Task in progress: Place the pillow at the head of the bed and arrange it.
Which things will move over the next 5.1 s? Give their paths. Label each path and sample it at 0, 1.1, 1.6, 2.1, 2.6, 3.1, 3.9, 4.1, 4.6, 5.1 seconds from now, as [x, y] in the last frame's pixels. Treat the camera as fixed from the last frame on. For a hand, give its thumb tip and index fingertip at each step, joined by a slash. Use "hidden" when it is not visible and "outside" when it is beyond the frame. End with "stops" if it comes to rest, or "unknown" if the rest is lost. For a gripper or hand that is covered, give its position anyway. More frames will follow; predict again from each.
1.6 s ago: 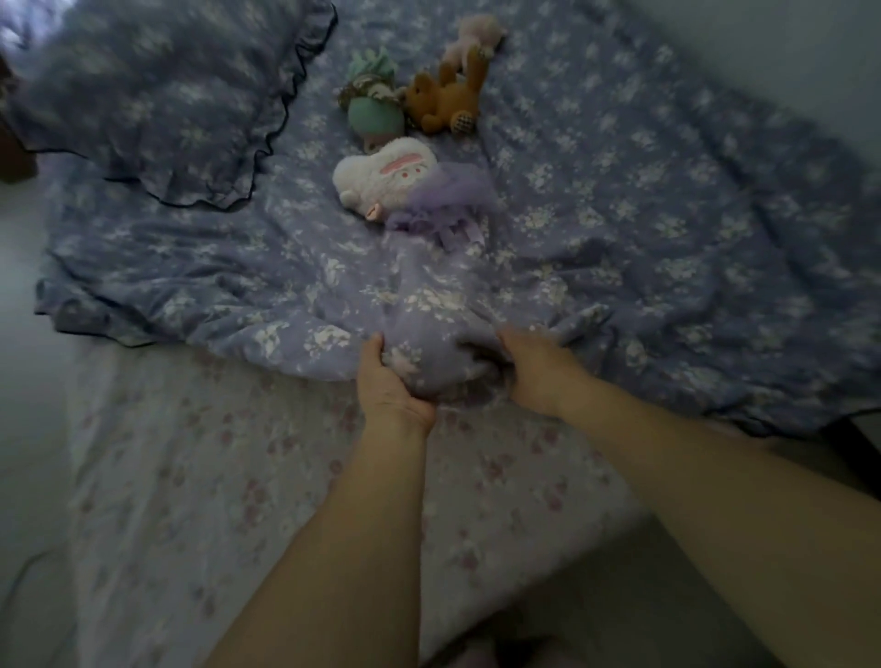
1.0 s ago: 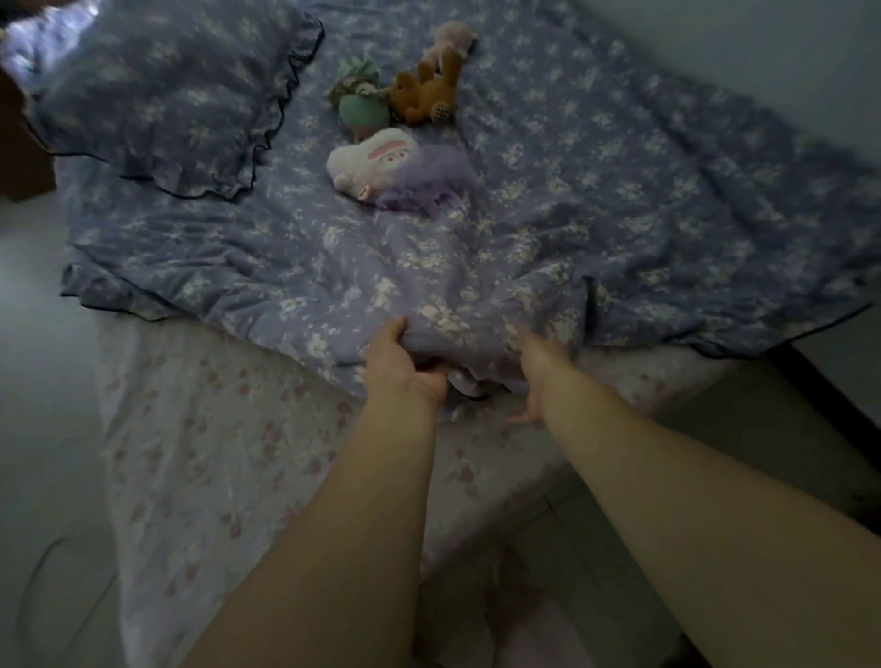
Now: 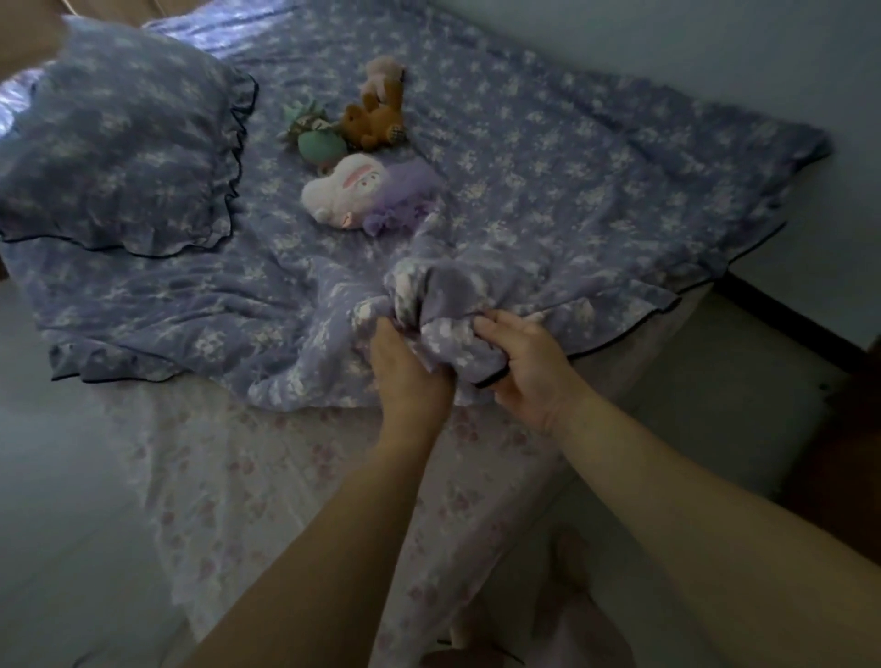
purple floral bedspread: [461, 200] [479, 191] [469, 215] [457, 228] [405, 277] [384, 283] [394, 275] [390, 287] [377, 295] [367, 287]
left hand: [451, 340]/[406, 317] [500, 414]/[465, 394] [469, 461]/[460, 456] [367, 359]/[348, 333] [259, 484]/[259, 458] [257, 475]/[260, 460] [327, 396]/[329, 392] [322, 404]/[325, 401] [333, 428]/[336, 426] [279, 389]/[298, 417]
right hand: [470, 320]/[448, 325] [559, 366]/[539, 362] [573, 399]/[566, 407] [505, 365]/[495, 360] [325, 464]/[326, 451] [328, 449]/[332, 433] [346, 383]/[350, 352] [366, 367]/[364, 355] [364, 375]/[368, 368] [330, 381]/[330, 393]

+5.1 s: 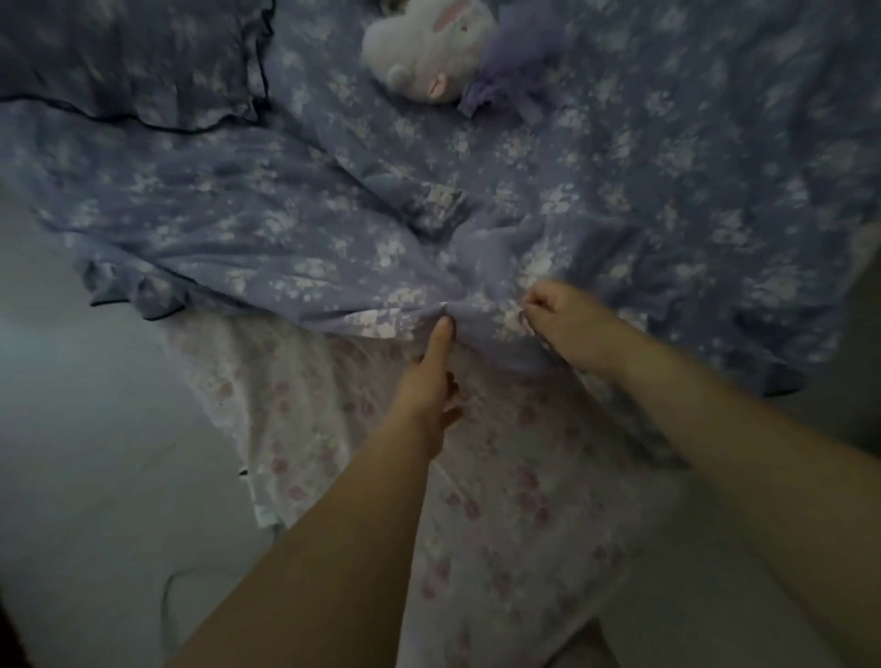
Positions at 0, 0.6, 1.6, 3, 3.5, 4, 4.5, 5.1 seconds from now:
purple floral bedspread: [509, 172] [460, 205] [414, 300] [391, 422] [391, 422] [452, 397] [445, 312] [435, 328]
left hand: [449, 316]/[466, 353] [276, 371]/[346, 370] outside outside outside outside/[470, 638] [401, 555]/[377, 531] [412, 619]/[424, 609]
right hand: [519, 306]/[526, 323] [399, 486]/[384, 515] outside/[419, 619] outside outside/[505, 625] [515, 661]/outside [461, 496]/[441, 470] [453, 508]/[400, 485]

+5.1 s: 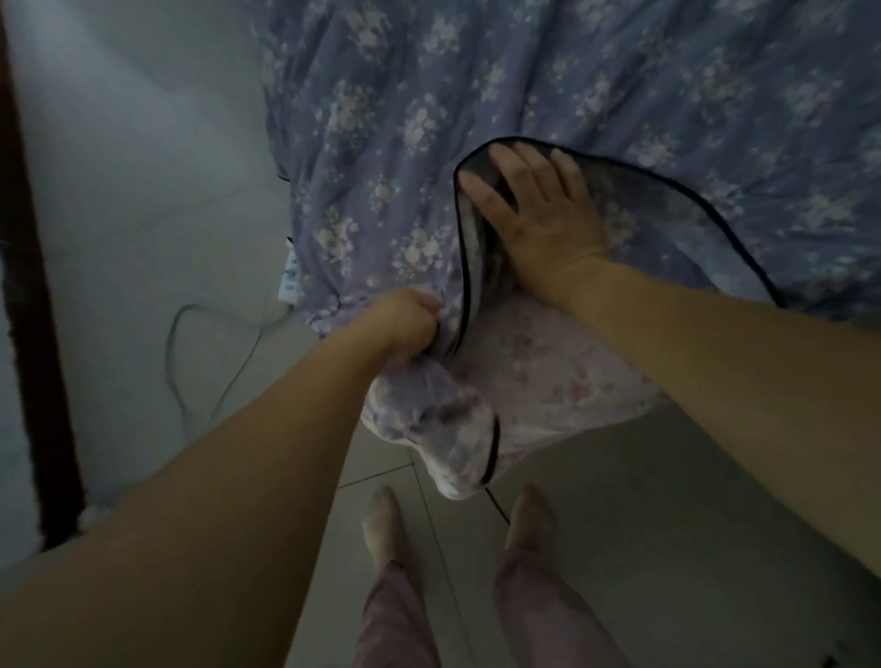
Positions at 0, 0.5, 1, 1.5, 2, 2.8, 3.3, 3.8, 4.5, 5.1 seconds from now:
purple floral bedspread: [551, 96] [498, 127] [510, 214] [596, 166] [596, 141] [672, 90] [615, 9] stops
left hand: [424, 318]/[437, 324] [384, 491]/[390, 479] [358, 578]/[388, 538] [526, 397]/[530, 353] [571, 379]/[573, 330] [644, 341]/[620, 311] [713, 272]/[697, 245] [489, 178]/[490, 140] outside outside
right hand: [511, 231]/[472, 166] [534, 370]/[486, 366] [539, 522]/[524, 498] [721, 353]/[715, 353] [792, 290]/[792, 297] outside outside [548, 35]/[546, 50] outside outside

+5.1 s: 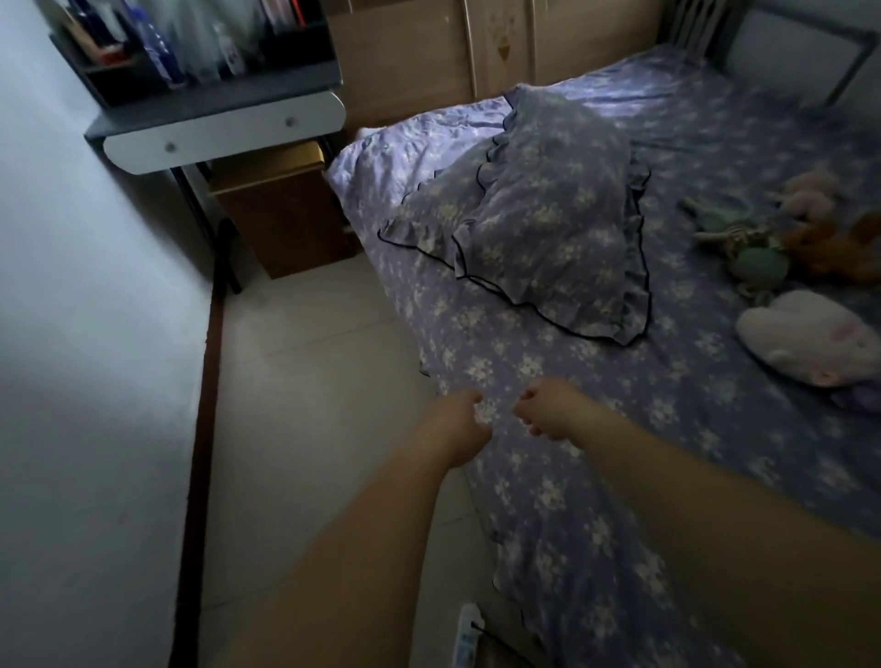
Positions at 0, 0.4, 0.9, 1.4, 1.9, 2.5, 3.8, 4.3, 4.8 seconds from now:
purple ruffled floral pillow: [557, 213] [557, 213] [557, 213] [557, 213] [557, 213] [557, 213] [558, 167] [525, 151] [499, 139]
left hand: [491, 422]/[482, 398] [456, 322]/[454, 303] [399, 224]/[405, 218] [412, 162]/[418, 159] [411, 143]/[419, 145] [419, 133]/[426, 138] [472, 110]/[473, 119] unknown
right hand: [514, 407]/[519, 412] [490, 316]/[490, 327] [440, 229]/[443, 228] [471, 171]/[468, 163] [473, 149]/[477, 158] [477, 142]/[477, 145] [556, 71]/[565, 71] unknown

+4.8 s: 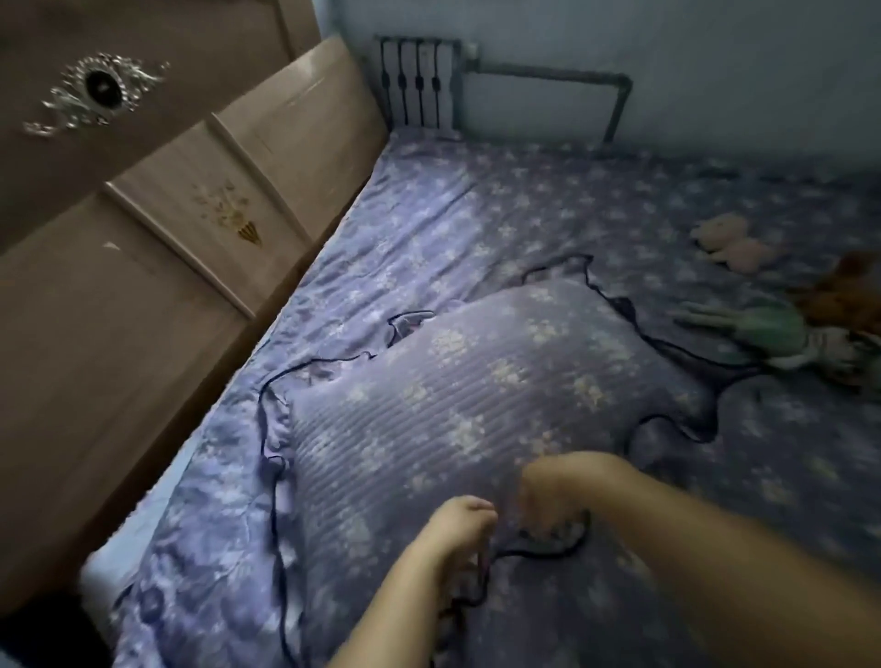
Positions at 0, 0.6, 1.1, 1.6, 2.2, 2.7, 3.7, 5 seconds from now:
purple ruffled floral pillow: [475, 420] [494, 434] stops
left hand: [495, 515]/[508, 515] [346, 343]/[338, 345] [424, 429]/[403, 422] [400, 384]/[396, 376] [395, 385]/[382, 372] [349, 388]/[335, 393] [507, 372]/[488, 346] [509, 357]/[489, 338]
right hand: [538, 527]/[550, 531] [398, 308]/[389, 292] [443, 403]/[452, 389] [411, 374]/[406, 363] [417, 368]/[420, 360] [380, 361]/[377, 349] [521, 365]/[527, 343] unknown

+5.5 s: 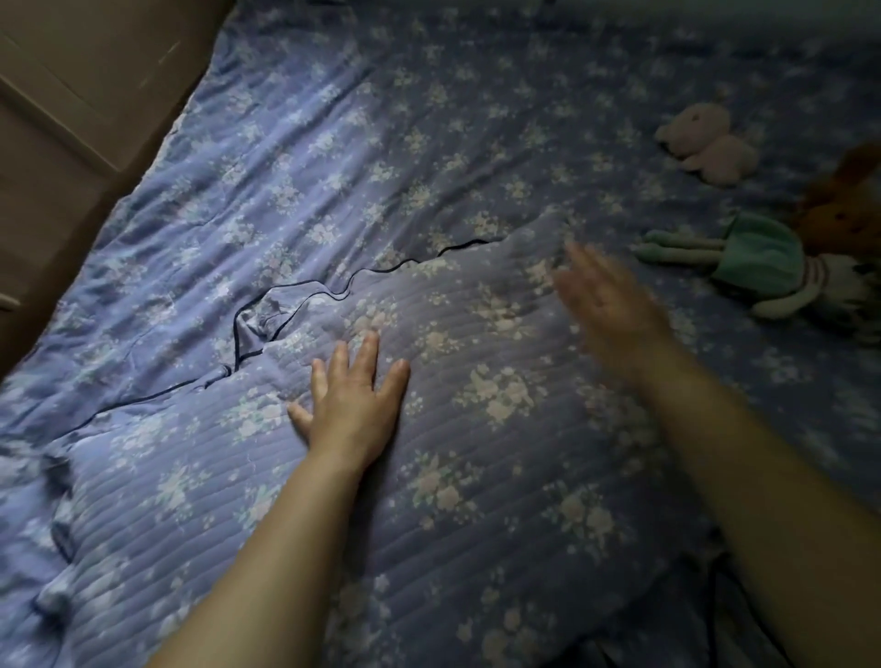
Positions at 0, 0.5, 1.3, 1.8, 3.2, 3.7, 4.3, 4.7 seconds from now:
purple ruffled floral pillow: [399, 461] [399, 461] [415, 463] [425, 413] [424, 446] stops
left hand: [405, 362]/[375, 327] [449, 437]/[396, 377] [477, 612]/[420, 506] [374, 356]/[339, 312] [141, 535]/[47, 477] [177, 608]/[132, 578] outside [223, 460]/[211, 428]
right hand: [557, 265]/[568, 237] [603, 363]/[630, 320] [544, 582]/[533, 440] [448, 327]/[450, 267] [164, 501]/[136, 415] [206, 593]/[203, 541] outside [203, 481]/[241, 454]

